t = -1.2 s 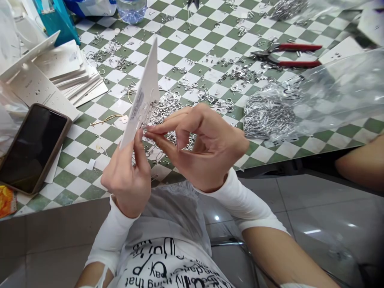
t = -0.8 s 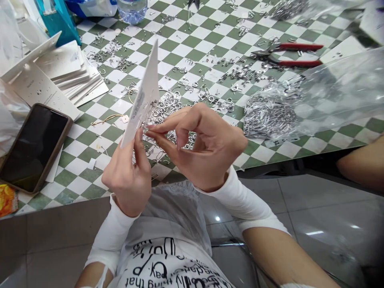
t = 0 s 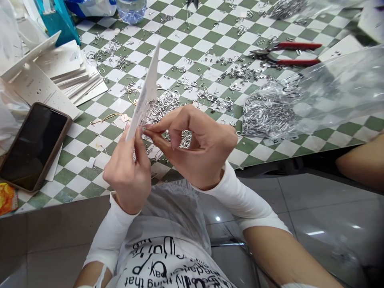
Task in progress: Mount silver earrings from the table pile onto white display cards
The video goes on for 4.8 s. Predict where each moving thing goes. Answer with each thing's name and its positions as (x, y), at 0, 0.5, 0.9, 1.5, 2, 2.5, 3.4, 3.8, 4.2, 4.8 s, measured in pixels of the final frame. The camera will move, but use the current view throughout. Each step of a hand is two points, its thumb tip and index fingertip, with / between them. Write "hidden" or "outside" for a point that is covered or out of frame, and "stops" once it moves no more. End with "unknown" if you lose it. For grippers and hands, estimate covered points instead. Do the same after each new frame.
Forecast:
white earring display card: (146, 94) (142, 94) (150, 94) (116, 98) (96, 100) (89, 98) (95, 97) (95, 96) (106, 95) (117, 95)
small silver earring piece: (144, 128) (143, 128) (144, 128) (135, 127) (130, 127) (131, 125) (134, 126) (133, 127) (133, 127) hidden
small silver earring piece: hidden hidden hidden hidden hidden hidden (159, 162) (159, 160) (147, 132) (138, 131)
left hand: (142, 132)/(146, 138) (141, 131)/(146, 145) (144, 136)/(147, 136) (130, 133)/(140, 147) (118, 130)/(129, 140) (118, 129)/(127, 137) (120, 128)/(132, 139) (121, 128)/(133, 142) (123, 132)/(133, 143) (129, 133)/(136, 143)
right hand: (149, 132)/(174, 152) (152, 130)/(172, 155) (152, 131)/(165, 152) (143, 132)/(140, 137) (150, 132)/(152, 125) (169, 154)/(165, 157) (162, 161)/(165, 160) (163, 160)/(161, 162) (153, 135)/(152, 137) (147, 130)/(140, 133)

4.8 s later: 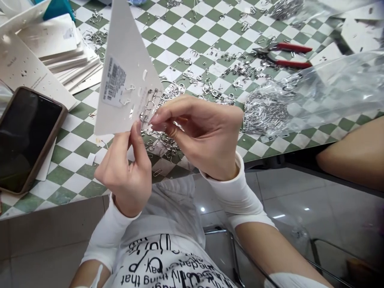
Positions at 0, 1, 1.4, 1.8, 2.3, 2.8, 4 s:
white earring display card: (127, 80) (153, 80) (153, 79) (150, 79) (150, 80) (153, 81) (126, 86)
left hand: (138, 126)/(144, 137) (150, 129)/(152, 132) (151, 128)/(152, 135) (152, 127)/(152, 135) (151, 128)/(151, 136) (150, 129)/(154, 136) (144, 130)/(151, 147)

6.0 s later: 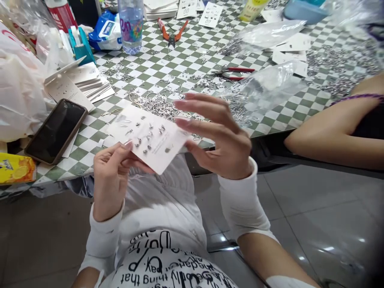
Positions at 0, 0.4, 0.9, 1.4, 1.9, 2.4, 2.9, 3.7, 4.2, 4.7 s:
white earring display card: (147, 136) (173, 147) (166, 154) (126, 176) (149, 177) hidden hidden (177, 171) (160, 160) hidden
left hand: (135, 141)/(140, 159) (121, 139)/(137, 141) (153, 140)/(154, 140) (130, 163)/(122, 156) (154, 173)/(143, 159) unknown
right hand: (181, 141)/(170, 130) (179, 147)/(182, 147) (174, 148)/(175, 144) (203, 119)/(196, 119) (175, 130)/(170, 126) (190, 122)/(188, 119) (194, 119)/(192, 118) (188, 125)/(188, 120) (189, 121)/(191, 122) (187, 120)/(189, 117)

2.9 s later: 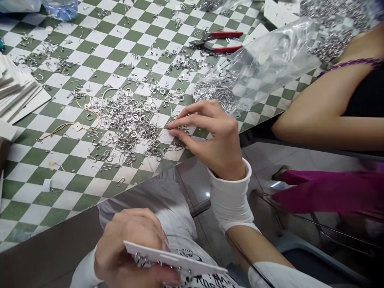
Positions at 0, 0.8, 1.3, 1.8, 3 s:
white earring display card: hidden (154, 226) (127, 227) hidden (92, 239)
right hand: (170, 130)/(166, 130) (163, 140)/(162, 134) (163, 134)/(167, 135) (160, 134)/(163, 130) (153, 140)/(153, 129)

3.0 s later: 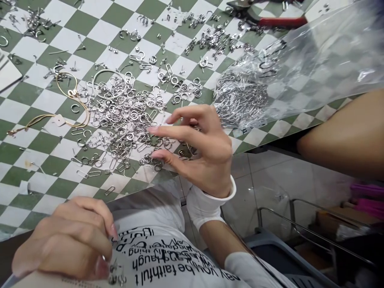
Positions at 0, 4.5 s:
white earring display card: (60, 281) (84, 259)
left hand: (107, 270)/(91, 274) (104, 232)/(106, 252)
right hand: (151, 149)/(152, 135) (154, 164)/(149, 124)

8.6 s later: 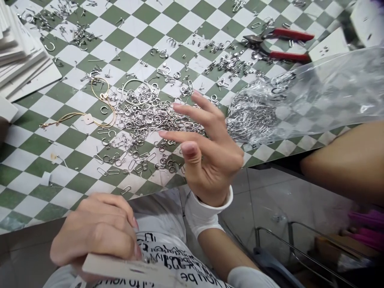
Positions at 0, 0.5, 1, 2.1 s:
left hand: (127, 251)/(134, 257) (140, 249)/(133, 261) (133, 252)/(125, 264) (133, 254)/(132, 264)
right hand: (186, 145)/(160, 137) (157, 156)/(140, 143) (150, 160)/(137, 141) (146, 156)/(135, 140)

